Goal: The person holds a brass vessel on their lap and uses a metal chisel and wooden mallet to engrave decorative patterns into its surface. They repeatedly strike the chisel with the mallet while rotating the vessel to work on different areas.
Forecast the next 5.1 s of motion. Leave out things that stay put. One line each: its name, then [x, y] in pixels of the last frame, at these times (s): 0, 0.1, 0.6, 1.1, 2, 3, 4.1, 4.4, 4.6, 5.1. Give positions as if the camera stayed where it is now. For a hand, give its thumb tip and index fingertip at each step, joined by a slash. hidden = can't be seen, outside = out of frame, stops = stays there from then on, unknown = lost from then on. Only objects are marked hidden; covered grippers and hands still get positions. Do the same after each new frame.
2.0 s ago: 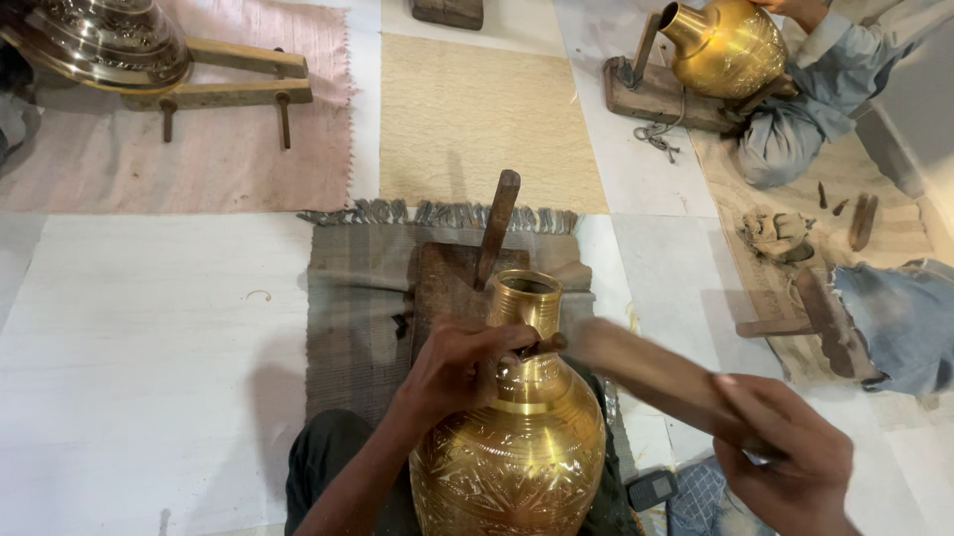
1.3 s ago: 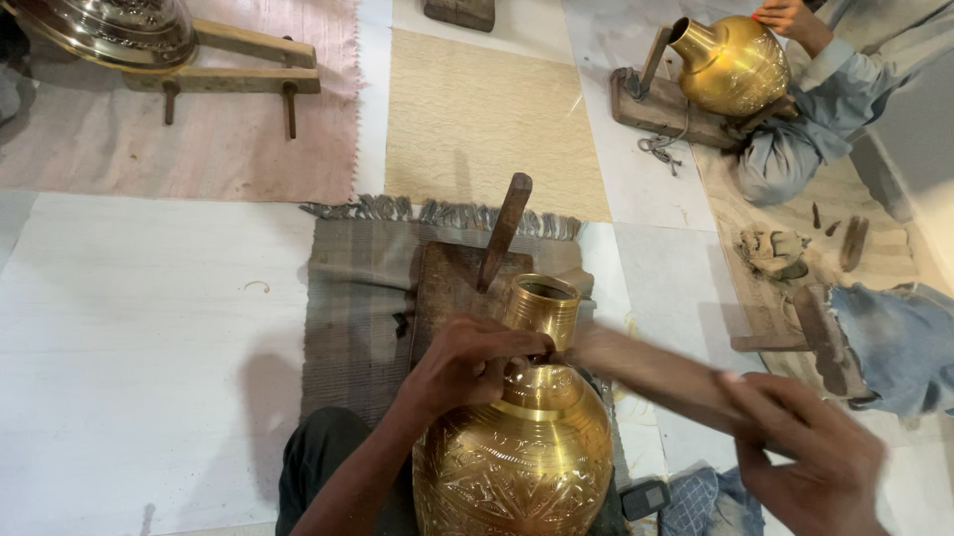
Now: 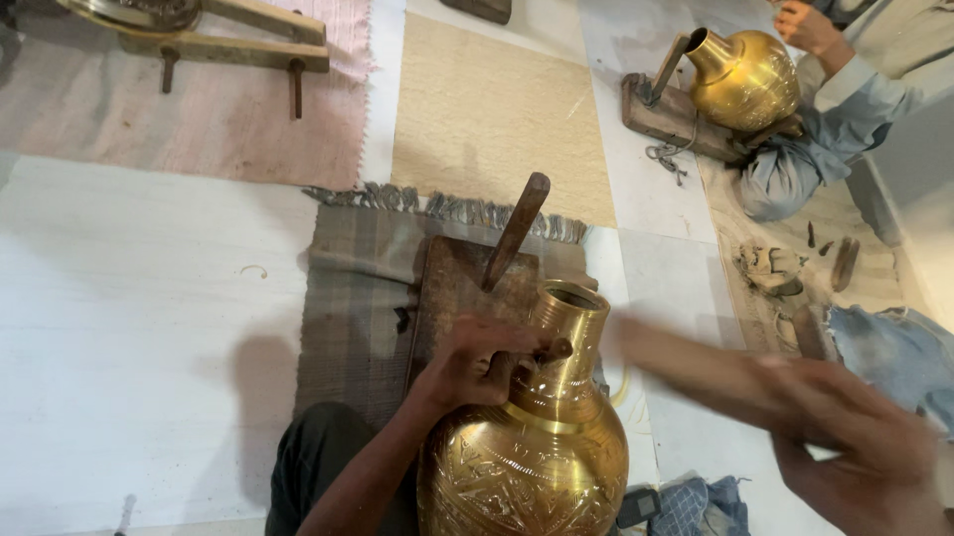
engraved brass vase: [529, 447] [527, 445] [520, 441] [512, 435] [575, 481] [622, 521] [676, 519] [702, 512] [700, 503] [687, 499]
small metal chisel: [547, 353] [551, 356] [531, 355] [517, 349] [530, 313] [574, 372] [673, 410] [715, 406] [711, 407] [694, 398]
wooden mallet stick: [723, 381] [704, 383] [677, 370] [673, 358] [661, 509] [684, 523] [652, 493] [666, 474] [668, 451] [749, 393]
left hand: [539, 364]/[562, 338] [539, 356]/[566, 338] [535, 362]/[554, 340] [519, 349]/[546, 327] [540, 333]/[539, 288] [578, 399]/[576, 345] [681, 427]/[680, 395] [696, 436]/[720, 382] [690, 438]/[715, 388] [674, 432]/[697, 384]
right hand: [773, 423]/[778, 355] [773, 423]/[756, 361] [775, 406]/[753, 352] [758, 395]/[734, 335] outside outside outside/[620, 525] [656, 534]/[663, 490] [672, 518]/[671, 480] [775, 465]/[762, 404]

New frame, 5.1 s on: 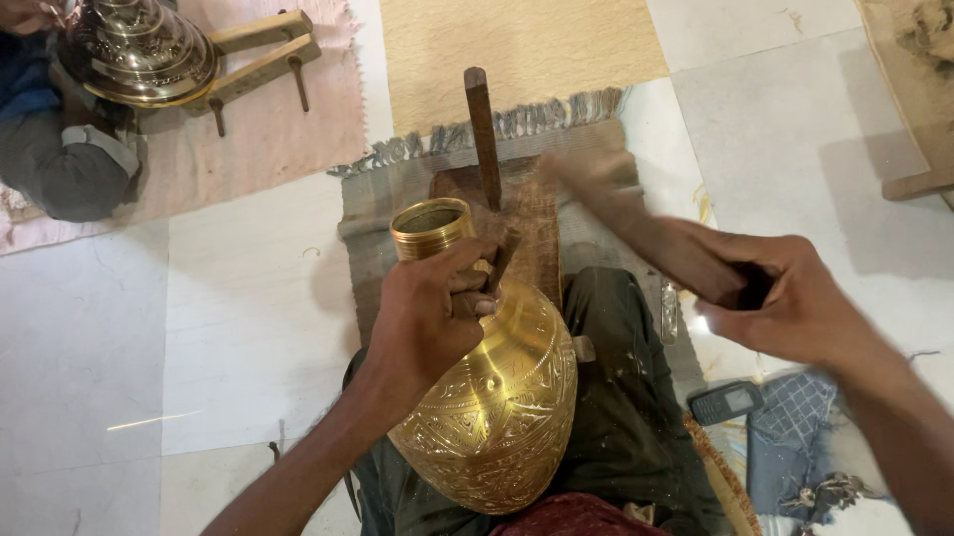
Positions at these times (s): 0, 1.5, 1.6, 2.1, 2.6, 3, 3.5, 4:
engraved brass vase: [483, 380] [459, 384] [458, 384] [450, 384] [442, 388] [438, 388] stops
small metal chisel: [499, 265] [485, 265] [485, 265] [483, 267] [478, 266] [476, 268] [464, 267] [459, 267]
wooden mallet stick: [653, 235] [620, 230] [639, 217] [610, 236] [614, 243] [598, 246] [647, 223] [600, 244]
left hand: [477, 309]/[495, 248] [470, 317]/[485, 249] [465, 319]/[484, 252] [460, 314]/[480, 250] [470, 302]/[478, 258] [466, 302]/[475, 264] [451, 300]/[460, 260] [439, 306]/[450, 257]
right hand: [704, 322]/[671, 246] [675, 305]/[628, 225] [677, 307]/[632, 231] [671, 304]/[636, 218] [664, 305]/[637, 223] [650, 302]/[624, 215] [652, 302]/[641, 210] [651, 300]/[633, 218]

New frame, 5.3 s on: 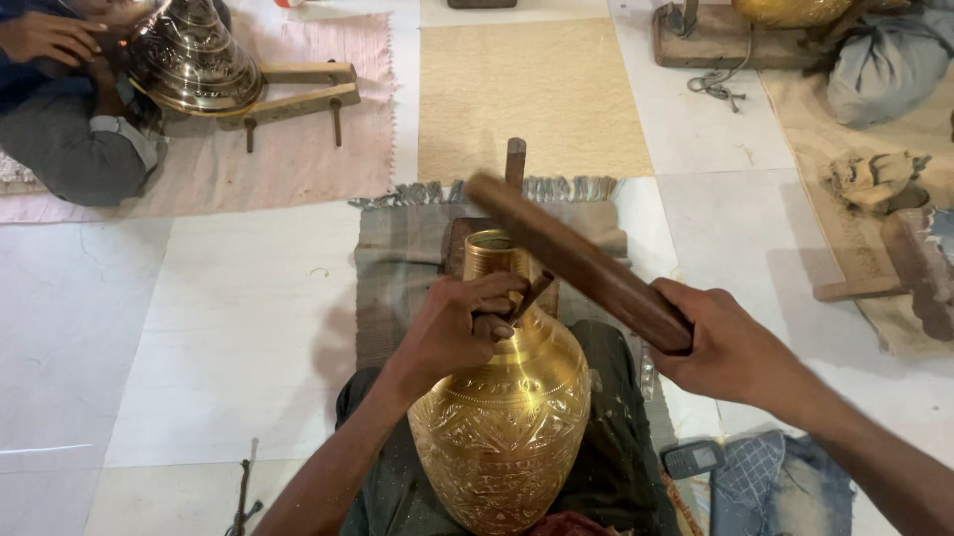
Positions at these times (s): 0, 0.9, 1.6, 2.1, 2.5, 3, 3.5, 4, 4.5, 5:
engraved brass vase: [499, 402] [497, 400] [493, 400] [489, 397] [485, 395] [481, 392] [473, 394] [472, 391] [468, 390] [463, 387]
small metal chisel: [531, 296] [519, 297] [512, 292] [510, 292] [504, 291] [498, 293] [487, 283] [484, 281] [478, 281] [471, 275]
wooden mallet stick: [581, 265] [569, 230] [569, 240] [554, 238] [557, 233] [530, 257] [537, 207] [509, 232] [505, 241] [503, 179]
left hand: [504, 332]/[527, 288] [497, 326]/[513, 290] [475, 319]/[504, 286] [479, 313]/[500, 281] [466, 310]/[495, 281] [459, 311]/[487, 287] [452, 310]/[477, 279] [447, 306]/[474, 274] [443, 303]/[467, 273] [443, 298]/[462, 269]
right hand: [641, 357]/[639, 322] [626, 331]/[631, 299] [616, 343]/[610, 298] [617, 333]/[621, 297] [615, 327]/[616, 291] [613, 341]/[595, 302] [569, 316]/[564, 275] [586, 325]/[581, 293] [580, 317]/[567, 285] [546, 289]/[543, 256]

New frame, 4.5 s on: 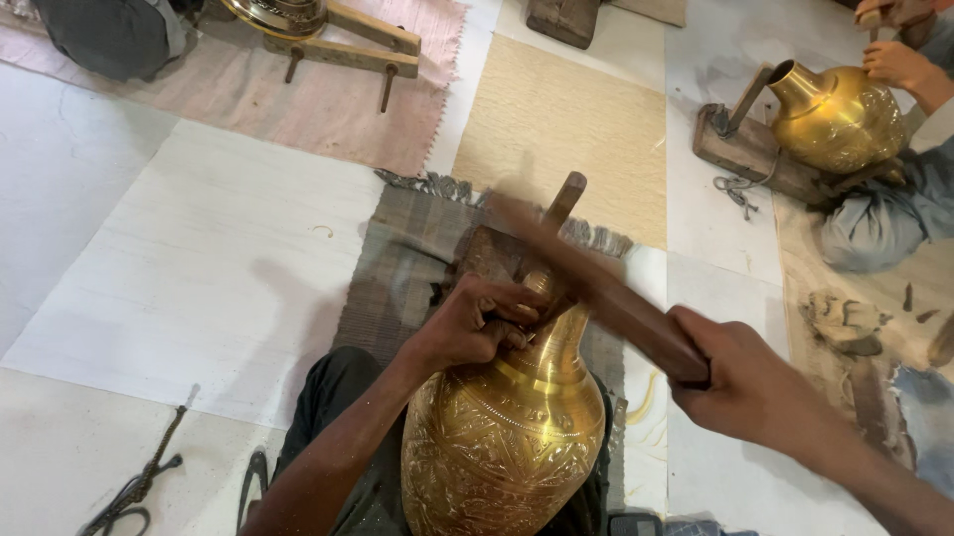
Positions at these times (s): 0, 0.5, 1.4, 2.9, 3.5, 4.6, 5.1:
engraved brass vase: [507, 424] [506, 423] [509, 418] [510, 411] [510, 409] [500, 428] [532, 429]
small metal chisel: [549, 317] [542, 309] [537, 305] [519, 292] [512, 283] [311, 381] [582, 327]
wooden mallet stick: [599, 290] [629, 233] [592, 241] [550, 242] [553, 229] [640, 454] [613, 452]
left hand: [501, 326]/[544, 307] [501, 321]/[537, 301] [505, 314]/[534, 297] [502, 304]/[521, 284] [498, 304]/[515, 275] [324, 405]/[307, 387] [598, 354]/[601, 341]
right hand: [659, 392]/[652, 355] [640, 355]/[642, 320] [637, 349]/[652, 316] [607, 338]/[607, 310] [613, 325]/[610, 291] [589, 495]/[595, 490] [585, 511]/[584, 508]

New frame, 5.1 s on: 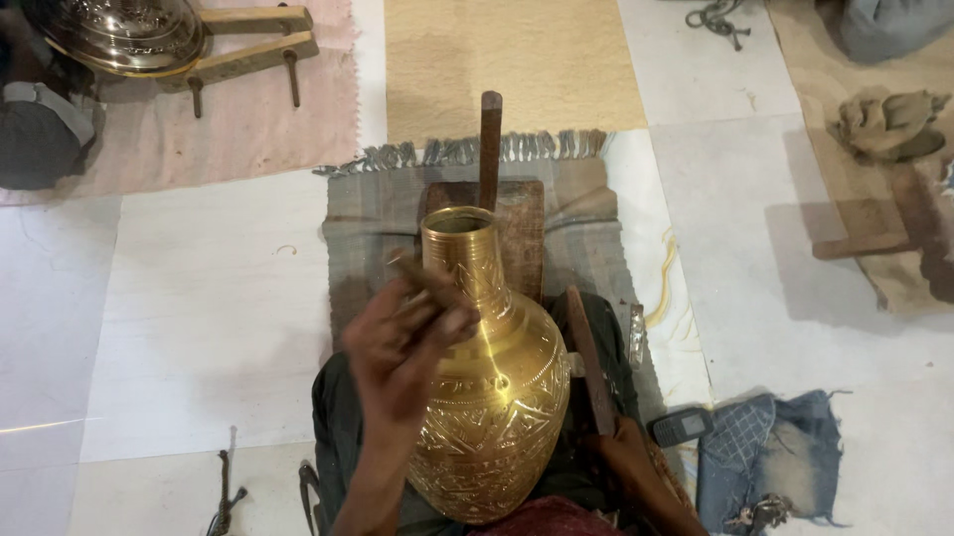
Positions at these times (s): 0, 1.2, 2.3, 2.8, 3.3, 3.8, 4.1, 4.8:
small metal chisel: [428, 284] [495, 311] [482, 321] [480, 321] [485, 311] [486, 303] stops
wooden mallet stick: [592, 368] [522, 263] [486, 280] [487, 281] [464, 248] [467, 238] [474, 221] [466, 224]
left hand: [456, 306]/[455, 291] [481, 311]/[505, 284] [479, 321]/[496, 305] [477, 320]/[498, 309] [476, 322]/[497, 301] [480, 315]/[498, 305] [482, 316]/[500, 310] [478, 316]/[490, 315]
right hand: [574, 434]/[575, 430] [679, 356]/[671, 315] [656, 323]/[648, 298] [646, 313]/[641, 286] [633, 321]/[631, 276] [626, 315]/[622, 275] [627, 311]/[612, 274] [622, 316]/[617, 284]

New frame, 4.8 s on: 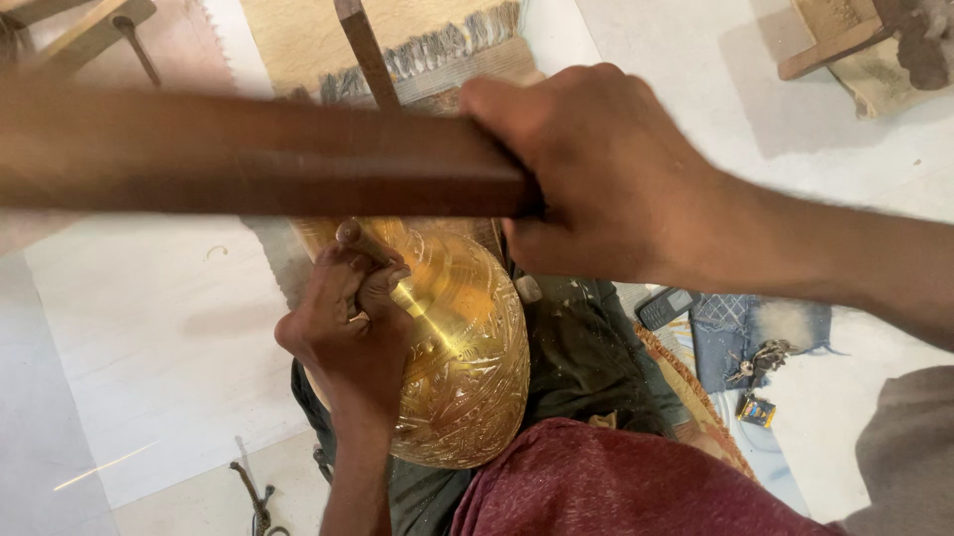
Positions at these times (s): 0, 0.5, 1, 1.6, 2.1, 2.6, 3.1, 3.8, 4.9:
engraved brass vase: [432, 333] [432, 331] [430, 331] [385, 312] [357, 302] [366, 314] [360, 318] [361, 322] [331, 322]
small metal chisel: [371, 247] [369, 248] [371, 253] [297, 243] [332, 241] [341, 268] [337, 257] [341, 260] [317, 257]
wooden mallet stick: [261, 156] [272, 176] [264, 203] [554, 190] [467, 176] [318, 215] [216, 184] [268, 209] [269, 207]
left hand: [371, 265]/[383, 259] [374, 271]/[384, 256] [371, 271]/[382, 259] [326, 261]/[328, 250] [331, 249]/[329, 241] [345, 260]/[342, 254] [334, 268]/[345, 251] [335, 271]/[339, 250] [322, 265]/[322, 246]
right hand: [523, 213]/[503, 173] [524, 196]/[499, 164] [514, 198]/[483, 146] [545, 286]/[556, 289] [544, 264]/[547, 223] [572, 213]/[545, 163] [535, 217]/[506, 175] [500, 201]/[471, 160] [502, 199]/[468, 156]

